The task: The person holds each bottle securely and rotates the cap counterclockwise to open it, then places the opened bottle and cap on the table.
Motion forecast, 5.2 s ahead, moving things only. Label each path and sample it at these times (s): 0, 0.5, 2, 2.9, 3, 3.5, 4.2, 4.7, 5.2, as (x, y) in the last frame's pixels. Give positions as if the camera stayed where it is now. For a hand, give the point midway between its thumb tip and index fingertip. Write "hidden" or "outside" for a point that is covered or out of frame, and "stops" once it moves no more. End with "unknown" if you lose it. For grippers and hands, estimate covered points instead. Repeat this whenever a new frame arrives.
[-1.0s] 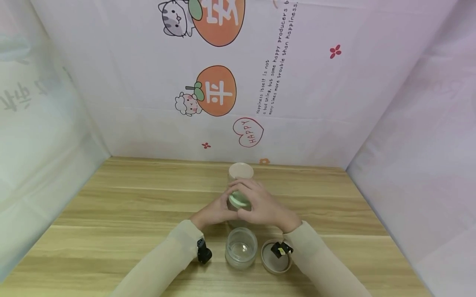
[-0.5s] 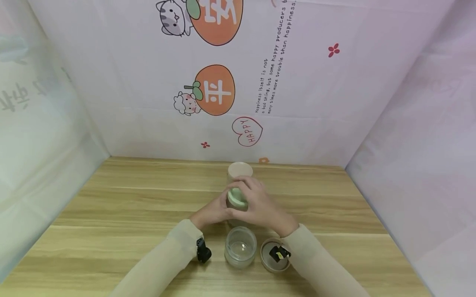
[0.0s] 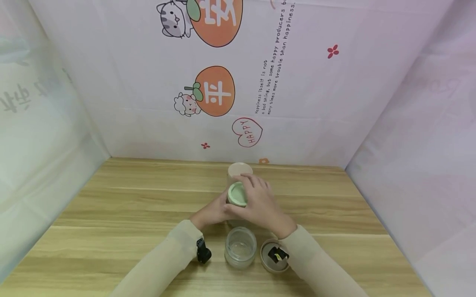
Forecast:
right hand: (234, 192) (237, 192) (251, 195) (238, 192) (238, 192) (237, 194) (239, 195) (241, 198) (238, 195)

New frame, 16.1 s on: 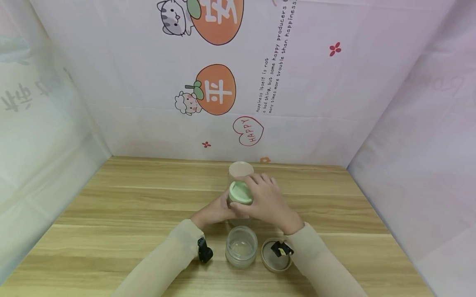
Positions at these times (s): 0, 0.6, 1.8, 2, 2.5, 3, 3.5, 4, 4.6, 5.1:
light green jar lid: (242, 192) (244, 190) (266, 187) (269, 187) (275, 195) (274, 207) (271, 213) (270, 217) stops
right hand: (238, 192) (240, 191) (263, 187) (266, 187) (273, 194) (275, 208) (273, 211) (273, 217) stops

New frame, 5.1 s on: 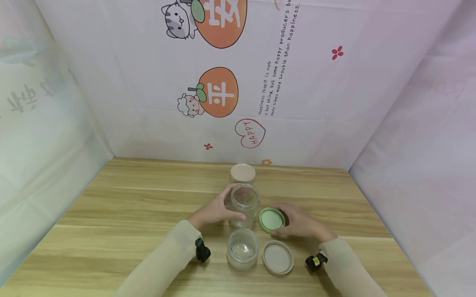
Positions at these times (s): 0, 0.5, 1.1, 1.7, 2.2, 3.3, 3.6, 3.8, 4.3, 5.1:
left hand: (248, 200) (234, 186) (237, 181) (249, 179) stops
right hand: (275, 219) (276, 205) (272, 194) (268, 190) (261, 180) (241, 173) stops

